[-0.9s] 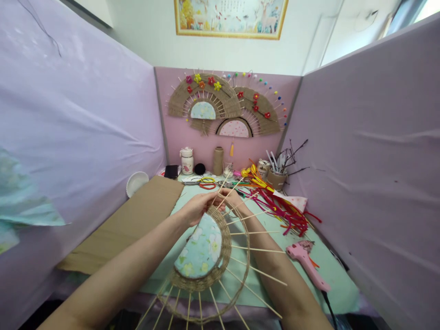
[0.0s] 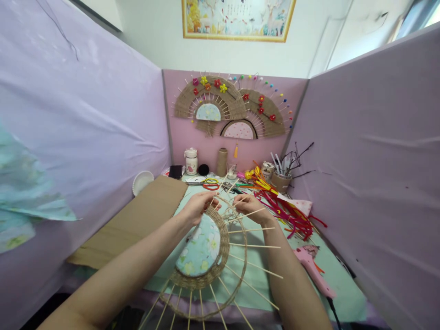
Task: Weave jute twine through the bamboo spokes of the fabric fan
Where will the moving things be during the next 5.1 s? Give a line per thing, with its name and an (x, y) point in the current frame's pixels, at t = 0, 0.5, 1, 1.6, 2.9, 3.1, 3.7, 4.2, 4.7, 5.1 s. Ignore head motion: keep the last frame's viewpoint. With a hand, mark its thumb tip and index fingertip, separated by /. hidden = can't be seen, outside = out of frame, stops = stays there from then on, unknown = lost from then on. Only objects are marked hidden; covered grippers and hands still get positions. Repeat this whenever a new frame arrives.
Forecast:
fabric fan with bamboo spokes: (209, 254) (209, 255) (211, 254) (209, 255) (173, 257) (174, 256) (196, 254) (195, 254) (193, 252) (189, 252)
jute twine strand: (232, 210) (237, 207) (235, 197) (241, 205) (264, 196) (257, 198) (225, 209) (226, 212) (244, 210) (245, 221)
left hand: (218, 192)/(218, 194) (222, 194)/(218, 199) (225, 195)/(220, 200) (218, 189)/(218, 196) (175, 188)/(172, 192) (179, 188)/(171, 195) (209, 189)/(199, 199) (211, 193)/(211, 196) (207, 194)/(206, 197) (195, 199)/(200, 195)
right hand: (233, 205)/(234, 206) (239, 196)/(240, 198) (238, 178)/(240, 184) (238, 193)/(238, 196) (266, 186)/(266, 186) unknown

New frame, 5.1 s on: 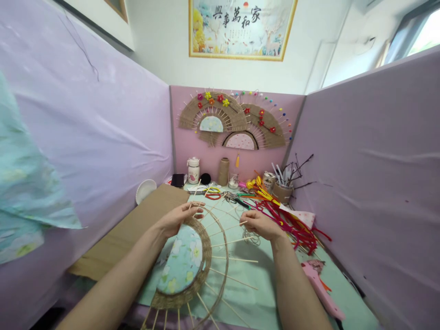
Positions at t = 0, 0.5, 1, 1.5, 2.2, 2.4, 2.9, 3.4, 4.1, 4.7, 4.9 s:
fabric fan with bamboo spokes: (192, 264) (208, 249) (224, 244) (224, 245) (222, 247) (222, 248) (224, 248) (221, 248) (215, 246) stops
jute twine strand: (248, 232) (247, 231) (245, 224) (242, 229) (249, 228) (248, 226) (253, 221) (253, 221) (251, 227) (251, 230) (252, 231)
left hand: (199, 209)/(203, 205) (207, 219)/(208, 213) (216, 220)/(216, 217) (207, 205)/(218, 199) (205, 208)/(217, 198) (205, 209)/(217, 199) (208, 209)/(219, 200) (205, 210)/(216, 201) (195, 216)/(210, 198) (196, 219)/(214, 199) (200, 222)/(215, 202)
right hand: (240, 219)/(243, 225) (239, 219)/(242, 223) (240, 211)/(239, 212) (234, 221)/(235, 222) (247, 205)/(251, 213) (257, 198)/(256, 207) (263, 196)/(258, 194) (262, 199)/(260, 200) (250, 211)/(250, 214) (248, 221)/(249, 223) (249, 222)/(249, 224)

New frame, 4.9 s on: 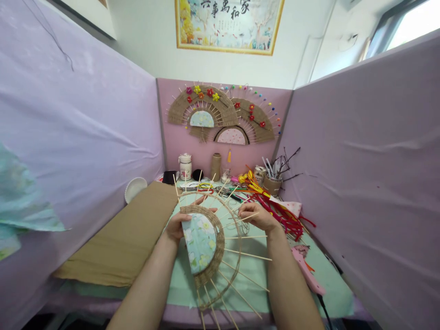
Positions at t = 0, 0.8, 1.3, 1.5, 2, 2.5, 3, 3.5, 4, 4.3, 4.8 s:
fabric fan with bamboo spokes: (209, 240) (209, 230) (210, 226) (209, 223) (208, 217) (207, 216) (208, 216) (207, 214) stops
jute twine strand: (243, 223) (246, 217) (249, 213) (246, 214) (244, 219) (245, 218) (251, 211) (253, 208) (244, 218) (239, 219) (240, 223)
left hand: (192, 218)/(206, 197) (195, 208)/(202, 193) (196, 207)/(203, 193) (194, 205)/(200, 192) (191, 202)/(195, 189) (190, 202)/(194, 191) (191, 202)/(194, 188) (189, 202)/(191, 189) (187, 200)/(189, 187) (189, 200)/(191, 189) (188, 200)/(191, 191)
right hand: (239, 214)/(240, 216) (246, 202)/(245, 203) (256, 191)/(258, 198) (252, 192)/(253, 197) (239, 204)/(239, 206) (244, 200)/(243, 200) (257, 191)/(257, 197) (258, 191)/(257, 195) (239, 200)/(237, 200) (235, 202)/(232, 204) (233, 200)/(229, 201)

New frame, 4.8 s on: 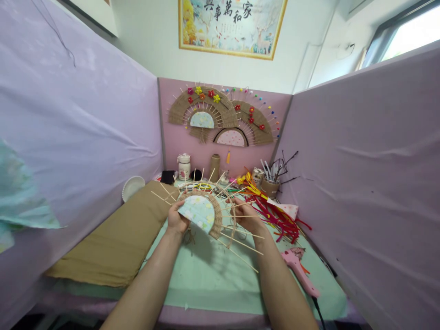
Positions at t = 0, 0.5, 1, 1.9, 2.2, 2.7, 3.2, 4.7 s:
fabric fan with bamboo spokes: (206, 211) (208, 211) (213, 206) (217, 199) (207, 201) (189, 195) (186, 193) (166, 171)
jute twine strand: (238, 225) (236, 222) (237, 220) (237, 220) (229, 221) (219, 221) (220, 219) (250, 195)
left hand: (187, 201)/(189, 191) (193, 202)/(196, 200) (197, 206)/(195, 199) (209, 205)/(213, 210) (208, 207)/(214, 203) (192, 202)/(202, 195) (187, 199)/(198, 192) (167, 183)/(180, 172)
right hand: (232, 201)/(228, 202) (230, 201)/(229, 204) (234, 199)/(234, 203) (238, 194)/(240, 202) (230, 197)/(230, 203) (219, 209)/(218, 212) (214, 220)/(216, 221) (256, 182)/(259, 180)

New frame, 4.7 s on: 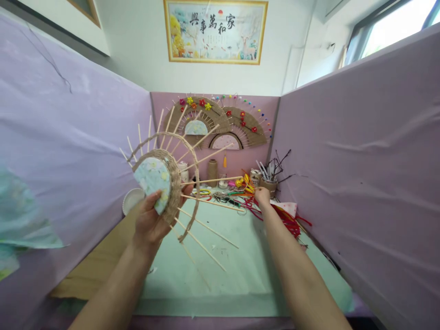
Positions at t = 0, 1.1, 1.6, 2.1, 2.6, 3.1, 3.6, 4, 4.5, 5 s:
fabric fan with bamboo spokes: (162, 182) (192, 205) (186, 203) (183, 202) (189, 205) (192, 206) (189, 207) (187, 206) (185, 204) (188, 200)
jute twine strand: (249, 197) (229, 222) (233, 220) (236, 219) (223, 230) (223, 232) (223, 231) (225, 231) (242, 230) (237, 230)
left hand: (164, 193)/(176, 181) (197, 211)/(204, 202) (193, 209)/(199, 201) (191, 207)/(196, 200) (196, 208)/(201, 203) (209, 218)/(208, 201) (209, 219)/(217, 212) (207, 220)/(217, 211) (210, 220)/(219, 210) (212, 212)/(219, 202)
right hand: (253, 183)/(256, 182) (226, 207)/(222, 205) (229, 214)/(226, 210) (236, 213)/(235, 214) (221, 225)/(219, 226) (220, 225)/(217, 227) (220, 225)/(218, 226) (221, 226)/(219, 227) (245, 227)/(244, 228) (240, 237)/(236, 233)

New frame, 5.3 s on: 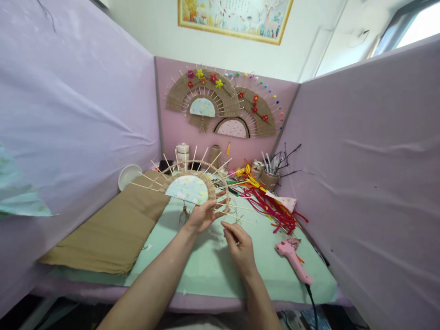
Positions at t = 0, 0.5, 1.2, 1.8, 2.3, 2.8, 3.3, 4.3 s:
fabric fan with bamboo spokes: (192, 186) (193, 185) (195, 185) (198, 189) (207, 193) (206, 192) (210, 193) (215, 196)
jute twine strand: (232, 222) (232, 224) (239, 221) (244, 228) (241, 226) (247, 227) (251, 230) (251, 230)
left hand: (218, 200)/(225, 191) (217, 199)/(223, 193) (220, 204)/(226, 196) (219, 204)/(228, 199) (228, 214)/(237, 209) (226, 214)/(235, 210) (226, 219)/(238, 217) (226, 229)/(240, 213)
right hand: (225, 230)/(219, 224) (226, 233)/(219, 227) (240, 229)/(236, 225) (246, 223)/(245, 225) (241, 215)/(240, 220) (248, 218)/(248, 221) (249, 221)/(254, 231) (254, 219)/(252, 223)

